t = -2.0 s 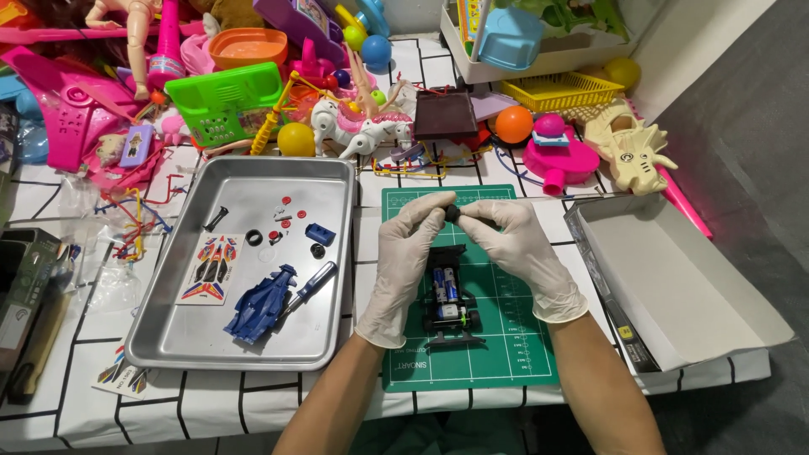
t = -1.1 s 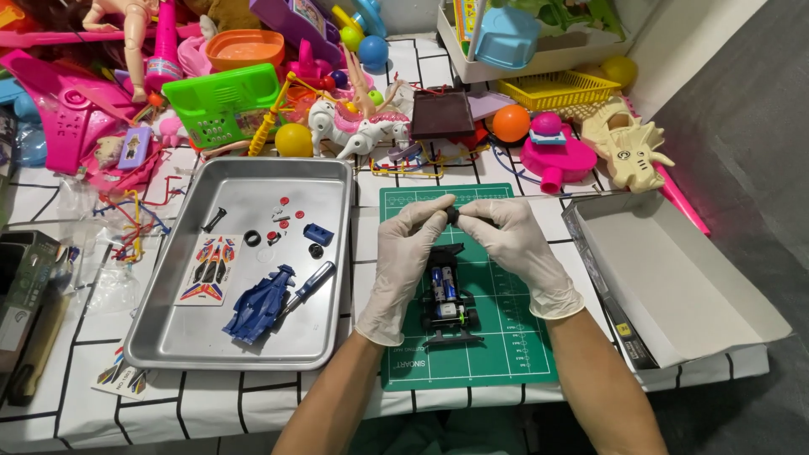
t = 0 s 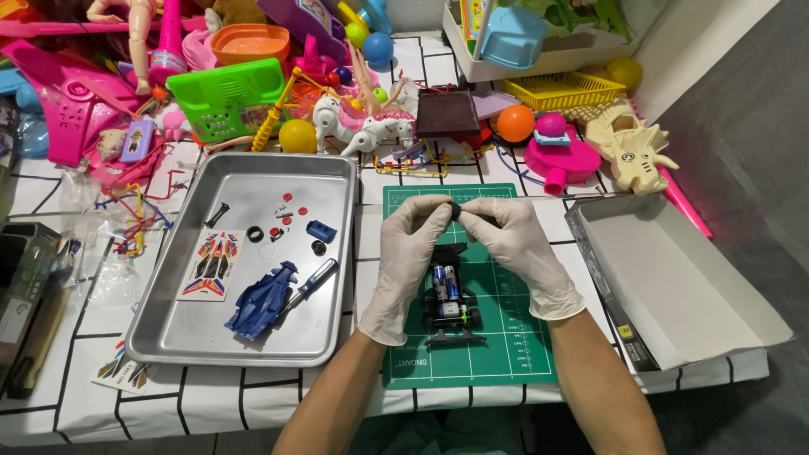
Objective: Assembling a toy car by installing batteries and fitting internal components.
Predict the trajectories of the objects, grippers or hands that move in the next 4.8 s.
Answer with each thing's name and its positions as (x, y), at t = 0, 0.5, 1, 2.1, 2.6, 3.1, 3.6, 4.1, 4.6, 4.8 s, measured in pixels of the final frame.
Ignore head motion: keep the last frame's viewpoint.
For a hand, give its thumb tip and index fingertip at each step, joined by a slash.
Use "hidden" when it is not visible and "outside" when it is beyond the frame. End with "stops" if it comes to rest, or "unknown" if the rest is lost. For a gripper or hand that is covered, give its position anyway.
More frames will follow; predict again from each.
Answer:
right hand: (460, 217)/(450, 219) (462, 217)/(454, 221) (459, 215)/(450, 213) (462, 221)/(453, 228) (455, 219)/(447, 218) (459, 223)/(452, 228) (459, 214)/(451, 218) (456, 222)/(445, 222) (457, 219)/(451, 227) (458, 224)/(455, 236)

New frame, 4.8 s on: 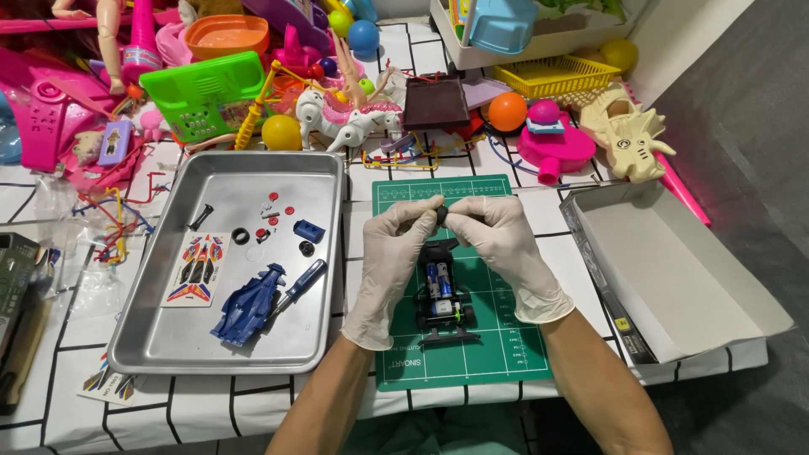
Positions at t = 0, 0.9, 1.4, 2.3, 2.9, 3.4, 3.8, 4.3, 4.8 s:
black wheel with metal axle: (441, 214) (445, 211) (443, 208) (437, 206) (438, 211) (441, 205) (441, 210) (459, 206) (487, 231)
left hand: (438, 209)/(440, 193) (441, 206)/(444, 188) (443, 206)/(440, 188) (433, 211)/(435, 187) (434, 216)/(440, 201) (439, 212)/(443, 191) (439, 215)/(430, 188) (443, 211)/(438, 194) (439, 264)/(428, 240)
right hand: (447, 220)/(445, 233) (448, 215)/(439, 218) (450, 214)/(440, 219) (445, 219)/(441, 225) (444, 214)/(436, 201) (445, 205)/(440, 192) (443, 218)/(433, 190) (451, 219)/(447, 192) (487, 241)/(473, 225)

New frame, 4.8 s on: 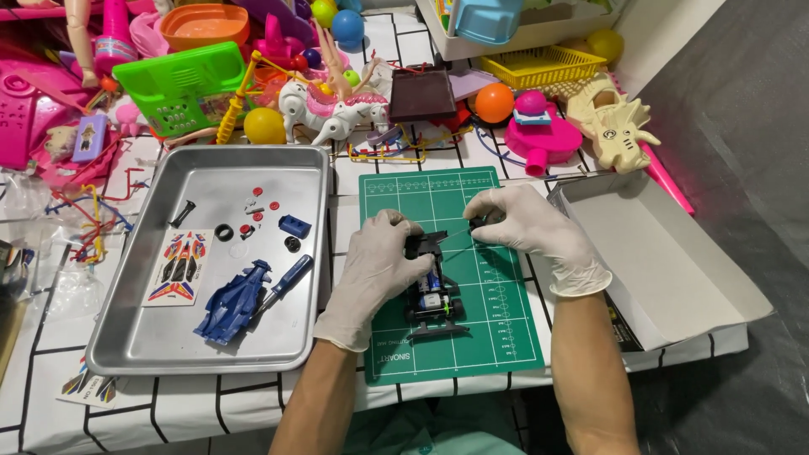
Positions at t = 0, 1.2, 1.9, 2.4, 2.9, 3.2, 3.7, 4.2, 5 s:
black toy car chassis with batteries: (430, 284) (433, 294) (436, 272) (438, 257) stops
black wheel with metal axle: (478, 224) (481, 245) (485, 232) (487, 214) (484, 211) (478, 215) (475, 215) (470, 217) (468, 219)
left hand: (430, 257)/(419, 234) (434, 264)/(424, 241) (433, 250)/(422, 207) (441, 250)/(426, 215) (439, 237)/(431, 222) (432, 235)/(429, 224) (423, 225)/(431, 227) (421, 224)/(431, 219) (420, 221)/(429, 216)
right hand: (478, 234)/(464, 217) (478, 260)/(471, 247) (482, 247)/(471, 228) (483, 229)/(477, 204) (479, 226)/(474, 199) (475, 230)/(468, 202) (472, 228)/(463, 201) (468, 232)/(461, 206) (467, 232)/(464, 204)

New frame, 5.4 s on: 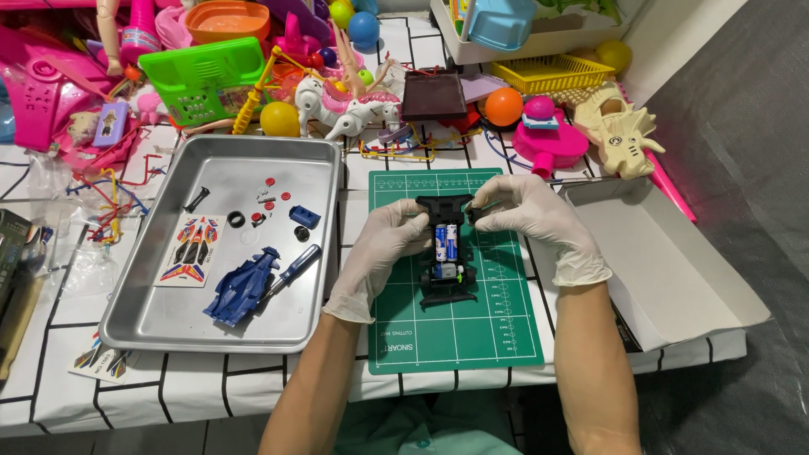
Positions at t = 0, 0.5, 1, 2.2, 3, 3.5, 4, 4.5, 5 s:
black wheel with metal axle: (477, 216) (473, 215) (472, 207) (471, 203) (468, 204) (466, 203) hidden hidden hidden
small black wheel: (301, 234) (301, 234) (301, 234) (301, 234) (301, 234) (301, 234) (301, 234) (301, 234) (342, 223)
left hand: (429, 215)/(436, 210) (429, 215)/(434, 210) (425, 213)/(432, 209) (427, 215)/(433, 209) (421, 209)/(421, 207) (423, 210)/(423, 204) (421, 210)/(421, 205) (417, 210)/(420, 208) (329, 217)/(322, 201)
right hand: (474, 228)/(472, 199) (473, 230)/(471, 201) (468, 222)/(466, 197) (464, 216)/(465, 192) (463, 215)/(466, 192) (457, 214)/(464, 195) (453, 221)/(458, 200) (449, 213)/(450, 193) (450, 213)/(451, 194)

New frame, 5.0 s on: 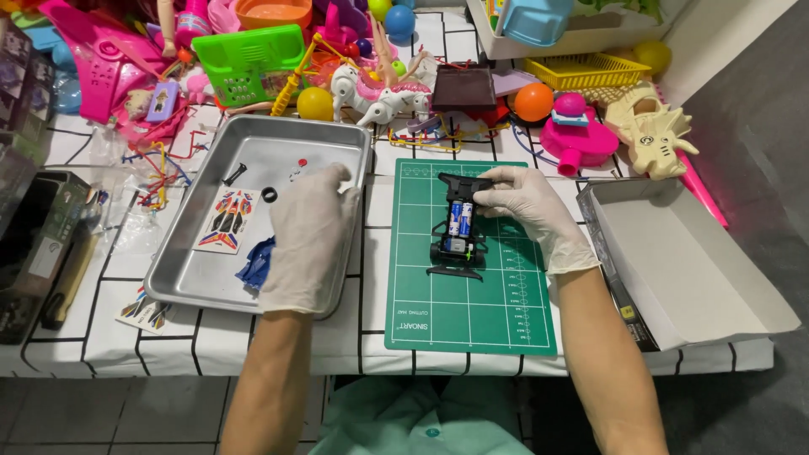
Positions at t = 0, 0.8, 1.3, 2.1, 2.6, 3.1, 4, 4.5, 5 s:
small black wheel: (368, 201) (443, 185) (438, 190) (437, 187) (436, 189) (436, 196) stops
left hand: (354, 194)/(348, 179) (438, 191)/(444, 171) (435, 192)/(437, 174) (437, 189)/(437, 172) (437, 186)/(433, 175) (434, 187)/(434, 180) (432, 189)/(435, 183) stops
right hand: (470, 199)/(473, 182) (476, 197)/(477, 177) (474, 196)/(478, 172) (475, 193)/(480, 173) (475, 189)/(476, 170) (476, 186)/(477, 170) (485, 189)/(474, 179) (480, 193)/(473, 187) (480, 194)/(475, 186)

